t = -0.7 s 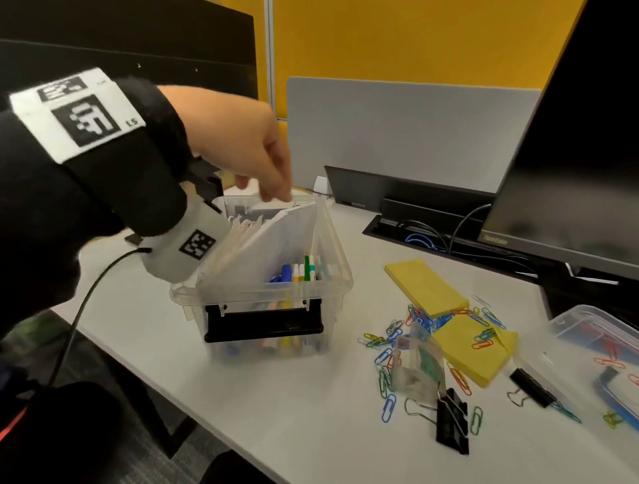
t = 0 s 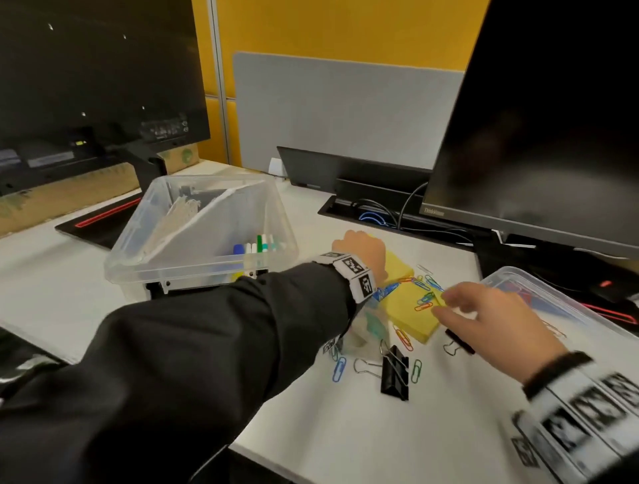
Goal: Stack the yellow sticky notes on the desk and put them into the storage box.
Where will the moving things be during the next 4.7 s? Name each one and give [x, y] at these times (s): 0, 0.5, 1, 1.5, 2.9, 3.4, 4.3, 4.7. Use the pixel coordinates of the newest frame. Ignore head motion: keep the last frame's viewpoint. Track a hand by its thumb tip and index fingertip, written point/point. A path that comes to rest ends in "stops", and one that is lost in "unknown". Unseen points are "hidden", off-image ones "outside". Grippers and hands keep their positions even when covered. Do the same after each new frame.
long yellow sticky note pad: [384, 260] [389, 258] [378, 268] [396, 247] hidden hidden hidden [194, 197]
square yellow sticky note pad: [413, 308] [413, 311] [424, 290] [429, 285] hidden hidden hidden [207, 213]

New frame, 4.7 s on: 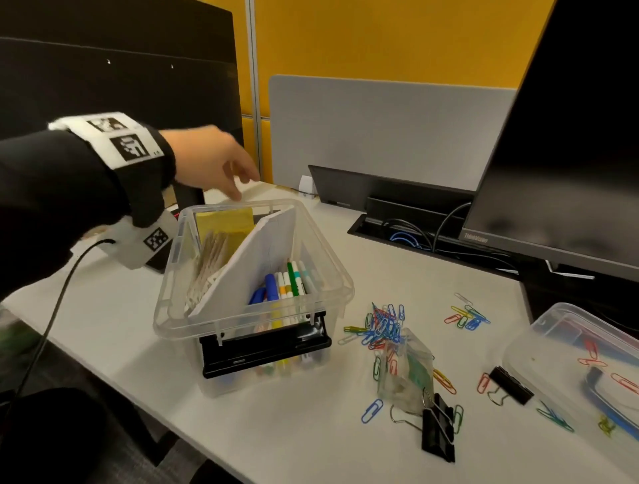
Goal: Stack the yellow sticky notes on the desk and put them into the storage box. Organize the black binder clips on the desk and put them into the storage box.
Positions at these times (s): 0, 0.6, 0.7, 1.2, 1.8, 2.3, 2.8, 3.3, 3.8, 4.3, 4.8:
large black binder clip: [438, 428] [438, 428] [438, 428] [486, 435] [493, 373] [498, 392] [480, 380] [480, 373] [484, 347] [456, 380] [453, 368]
smaller black binder clip: [510, 385] [510, 385] [510, 385] [510, 385] [510, 385] [510, 385] [510, 385] [510, 385] [510, 385] [525, 414] [506, 365]

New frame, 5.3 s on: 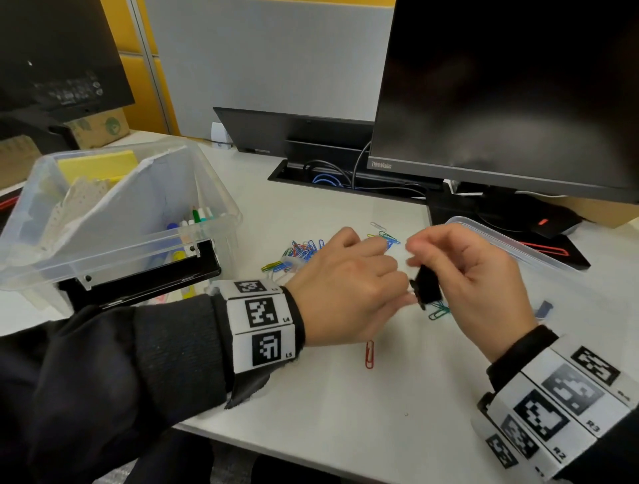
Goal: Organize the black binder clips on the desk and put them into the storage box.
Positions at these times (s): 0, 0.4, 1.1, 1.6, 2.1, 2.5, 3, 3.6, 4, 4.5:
large black binder clip: hidden hidden [365, 271] [371, 260] [386, 250] [385, 251] [384, 283] [369, 290] [404, 267] [389, 265]
smaller black binder clip: [426, 285] [397, 266] [415, 293] [434, 259] [427, 249] [403, 252] [405, 267] [417, 273] [423, 262] [413, 266]
left hand: [411, 286]/[379, 293] [408, 280]/[383, 256] [415, 302]/[383, 234] [411, 265]/[379, 247] [398, 221]/[391, 223] [388, 240]/[397, 232] [415, 249]/[407, 222] [403, 266]/[400, 242] [418, 236]/[425, 210] [411, 249]/[419, 195]
right hand: [411, 239]/[406, 246] [390, 279]/[380, 254] [411, 283]/[408, 269] [438, 249]/[424, 241] [432, 240]/[417, 233] [411, 245]/[405, 235] [392, 280]/[400, 247] [400, 283]/[390, 261] [423, 251]/[392, 244] [393, 263]/[383, 247]

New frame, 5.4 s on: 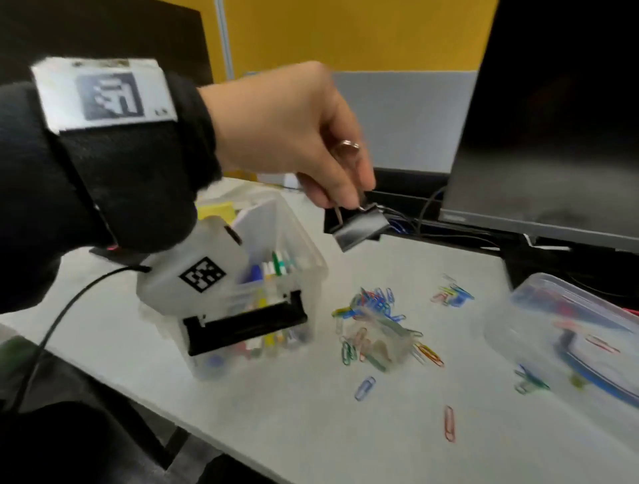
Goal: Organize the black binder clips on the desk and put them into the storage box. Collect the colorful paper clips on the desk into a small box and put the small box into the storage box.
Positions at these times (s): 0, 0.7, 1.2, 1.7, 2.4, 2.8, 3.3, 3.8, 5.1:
small clear plastic box: [383, 340] [383, 340] [383, 340] [383, 340] [414, 346] [433, 350] [457, 323] [508, 360] [537, 367]
bunch of colorful paper clips: [367, 306] [367, 306] [367, 306] [367, 306] [367, 306] [367, 306] [367, 306] [436, 310] [437, 324]
clear storage box lid with blue handle: [584, 354] [584, 354] [584, 354] [584, 354] [584, 354] [598, 351] outside stops

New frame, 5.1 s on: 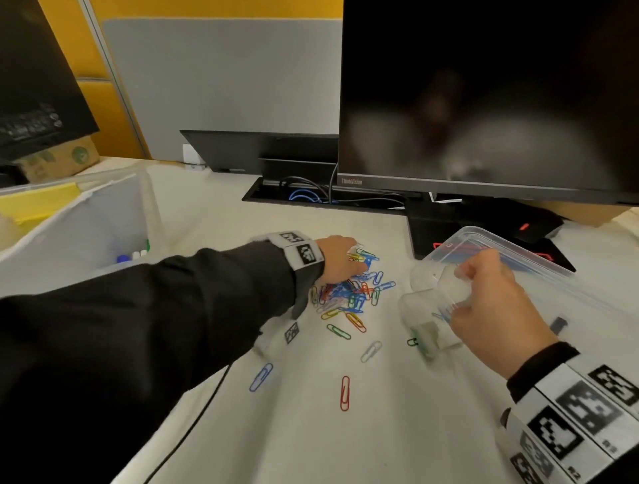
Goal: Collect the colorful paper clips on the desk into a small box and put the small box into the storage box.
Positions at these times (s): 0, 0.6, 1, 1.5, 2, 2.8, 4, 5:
small clear plastic box: [431, 319] [426, 307] [432, 307] [439, 319] [429, 304] [410, 340] [403, 289] [420, 255]
bunch of colorful paper clips: [346, 292] [345, 305] [343, 310] [348, 315] [351, 319] [405, 342] [399, 297] [415, 262]
left hand: [368, 265]/[354, 242] [300, 330]/[283, 281] [311, 338]/[307, 326] [372, 282]/[334, 283] [357, 341]/[371, 314] [422, 323]/[433, 300] [372, 310]/[387, 293] [431, 400]/[452, 361]
right hand: [464, 311]/[458, 274] [458, 321]/[444, 272] [462, 327]/[440, 282] [475, 325]/[458, 290] [470, 319]/[461, 270] [444, 315]/[407, 283] [403, 322]/[443, 246] [449, 263]/[463, 218]

